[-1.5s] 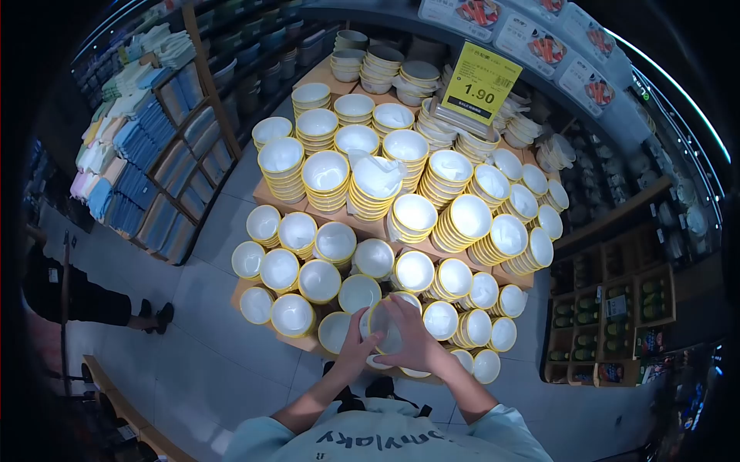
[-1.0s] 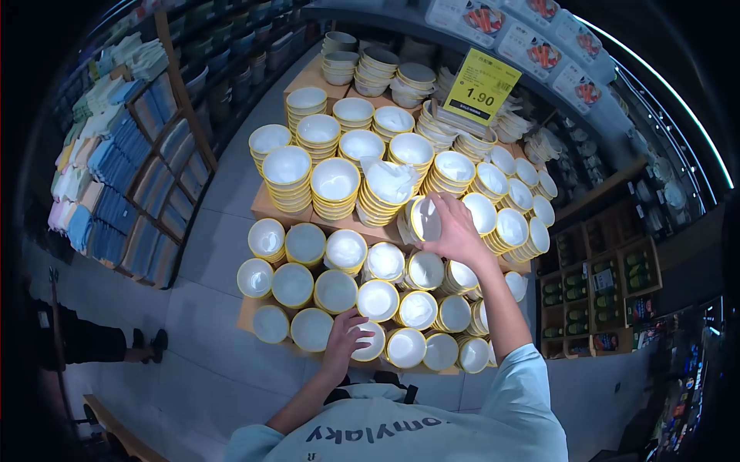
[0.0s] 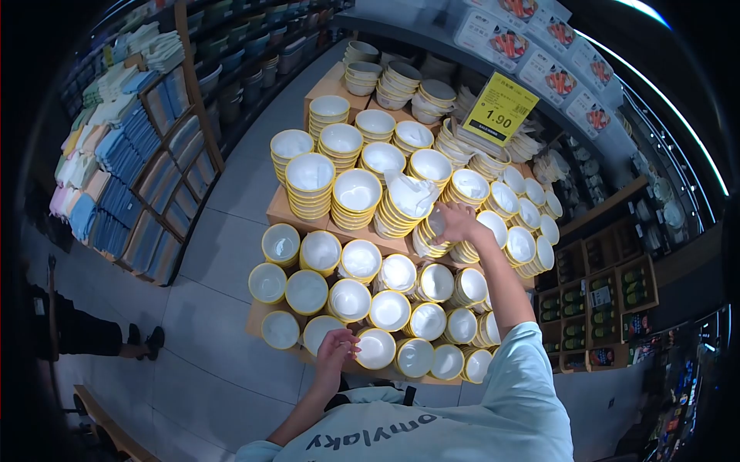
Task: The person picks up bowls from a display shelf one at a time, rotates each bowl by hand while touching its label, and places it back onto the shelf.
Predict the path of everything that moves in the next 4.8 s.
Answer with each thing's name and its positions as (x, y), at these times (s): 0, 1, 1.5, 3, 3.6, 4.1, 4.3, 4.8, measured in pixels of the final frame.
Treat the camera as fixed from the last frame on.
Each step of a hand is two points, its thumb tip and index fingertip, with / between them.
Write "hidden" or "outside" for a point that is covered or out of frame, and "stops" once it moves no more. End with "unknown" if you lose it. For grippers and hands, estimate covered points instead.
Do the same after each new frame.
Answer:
white bowl with yellow rim: (490, 325) (490, 325) (490, 325) (503, 316) (472, 332) (476, 350) (476, 350) (465, 348)
left hand: (347, 344)/(350, 333) (372, 347)/(376, 344) (407, 362)/(411, 361) (434, 348)/(433, 329) (475, 352)/(473, 307) (492, 356)/(480, 314) (489, 356)/(479, 320) (475, 356)/(468, 317)
right hand: (437, 245)/(438, 203) (487, 321)/(499, 310) (487, 333)/(505, 330) (514, 326)/(509, 329) (507, 339)/(495, 336) (500, 360)/(500, 344) (493, 362)/(500, 347) (481, 366)/(487, 349)

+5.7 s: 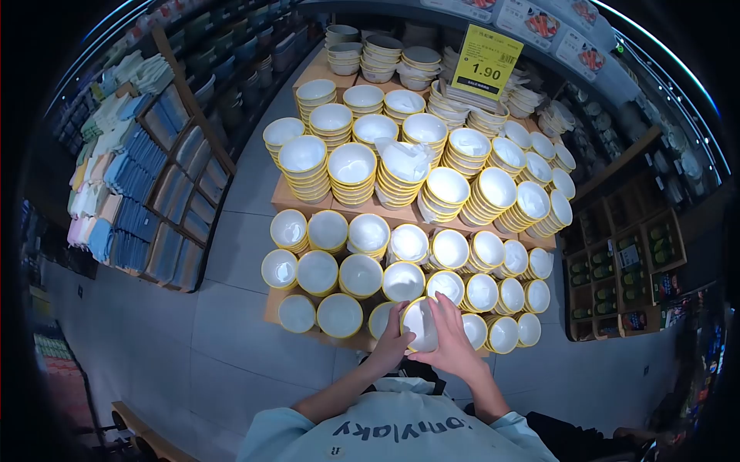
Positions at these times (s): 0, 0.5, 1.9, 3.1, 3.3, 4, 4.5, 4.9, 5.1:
white bowl with yellow rim: (421, 325) (402, 350) (268, 264) (272, 263) stops
left hand: (412, 337)/(407, 303) (397, 365)/(383, 332) (194, 347)/(198, 340) (210, 299)/(217, 292) (211, 298)/(216, 292) (206, 294)/(212, 288) (222, 294)/(229, 293) (264, 303)/(267, 306) (302, 315)/(302, 322)
right hand: (411, 358)/(430, 300) (401, 385)/(402, 330) (257, 280)/(267, 245) (260, 281)/(272, 245) (260, 282)/(272, 246) (254, 274)/(271, 244) (283, 280)/(294, 265) (369, 303)/(380, 292) (418, 315)/(428, 305)

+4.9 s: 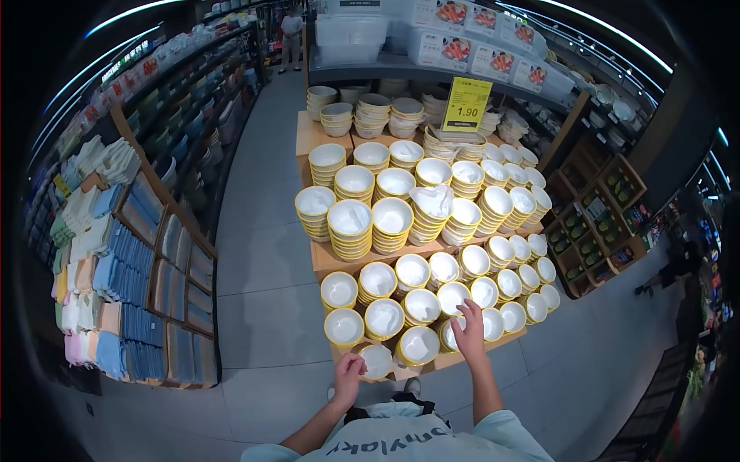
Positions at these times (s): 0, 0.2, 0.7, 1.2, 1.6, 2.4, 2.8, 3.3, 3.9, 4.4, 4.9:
white bowl with yellow rim: (528, 276) (528, 276) (528, 276) (528, 276) (528, 276) (529, 275) (532, 273) (557, 260) (561, 263) stops
left hand: (360, 360)/(363, 362) (404, 354)/(407, 359) (475, 367)/(476, 369) (455, 362)/(455, 364) (462, 352)/(462, 352) (530, 315)/(530, 315) (532, 308)/(530, 308) (565, 266)/(546, 245) (547, 252)/(567, 252) (548, 251)/(554, 247) (538, 253)/(563, 249)
right hand: (453, 320)/(459, 308) (486, 314)/(490, 304) (507, 329)/(507, 323) (501, 326)/(505, 318) (532, 290)/(541, 279) (531, 288)/(532, 259) (536, 287)/(536, 259) (565, 274)/(560, 256) (578, 258)/(571, 261) (568, 268)/(573, 253) (574, 267)/(573, 258)

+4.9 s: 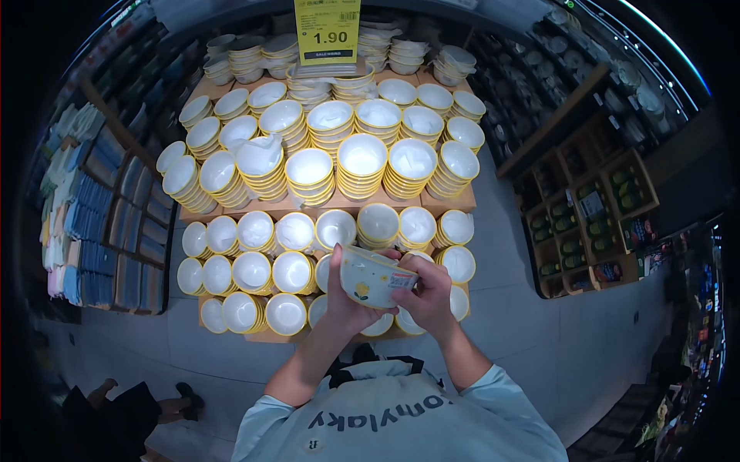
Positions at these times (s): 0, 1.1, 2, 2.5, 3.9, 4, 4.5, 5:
white bowl with yellow rim: (375, 278) (388, 273) (293, 302) (280, 273) (289, 270) stops
left hand: (328, 247)/(394, 251) (339, 275)/(375, 269) (277, 308)/(282, 293) (212, 317)/(212, 306) (210, 319)/(212, 311) (212, 320)/(214, 314) (247, 325)/(251, 324) (331, 325)/(334, 324)
right hand: (382, 293)/(394, 276) (391, 301)/(392, 298) (288, 333)/(283, 276) (274, 296)/(273, 252) (268, 280)/(272, 259) (260, 284)/(262, 272) (326, 312)/(329, 303) (444, 288)/(468, 274)

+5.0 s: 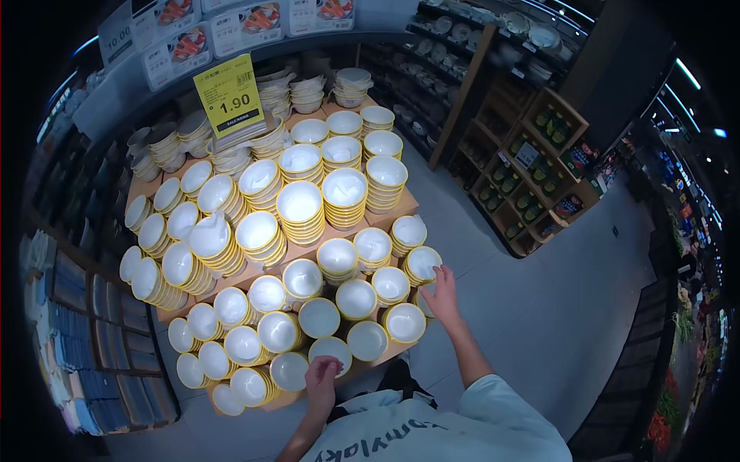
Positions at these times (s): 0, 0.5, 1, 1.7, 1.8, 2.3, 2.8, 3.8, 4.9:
white bowl with yellow rim: (390, 284) (390, 284) (390, 284) (390, 284) (390, 284) (388, 281) (388, 282) (405, 295) (425, 273)
left hand: (333, 363)/(335, 361) (440, 315)/(441, 311) (418, 326)/(400, 316) (428, 329)/(411, 295) (428, 330)/(410, 295) (422, 336)/(401, 316) (394, 341)/(374, 327) (382, 287)/(390, 280) (399, 260)/(409, 253)
right hand: (420, 289)/(436, 267) (416, 282)/(423, 245) (432, 269)/(438, 243) (456, 279)/(456, 265) (456, 281)/(456, 268) (388, 301)/(391, 292) (385, 296)/(393, 294) (429, 259)/(425, 276) (439, 281)/(434, 251)

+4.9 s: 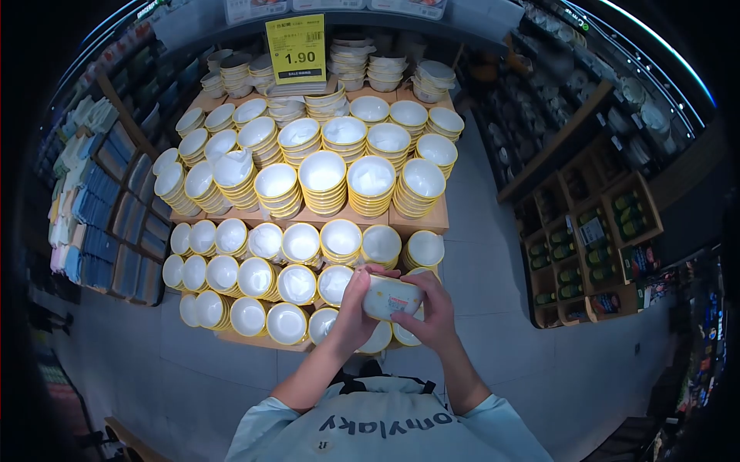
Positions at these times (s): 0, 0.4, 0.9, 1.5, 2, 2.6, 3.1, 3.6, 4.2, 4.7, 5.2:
white bowl with yellow rim: (391, 298) (399, 299) (392, 293) (392, 294) (395, 295) (394, 307) (383, 315) (368, 288) (370, 288) (369, 286) (344, 288)
left hand: (361, 272)/(381, 270) (368, 274)/(386, 267) (358, 263)/(382, 258) (390, 298)/(375, 273) (401, 307)/(378, 273) (381, 314)/(376, 291) (383, 317)/(377, 297) (327, 319)/(322, 306) (306, 324)/(305, 317) (300, 323)/(301, 316) (263, 314)/(264, 307)
right hand: (392, 315)/(402, 281) (403, 310)/(415, 291) (403, 296)/(413, 287) (402, 309)/(410, 302) (417, 313)/(413, 312) (385, 345)/(387, 322) (384, 344)/(389, 286) (367, 308)/(372, 265) (363, 305)/(370, 265) (361, 307)/(369, 266) (331, 243)/(346, 212)

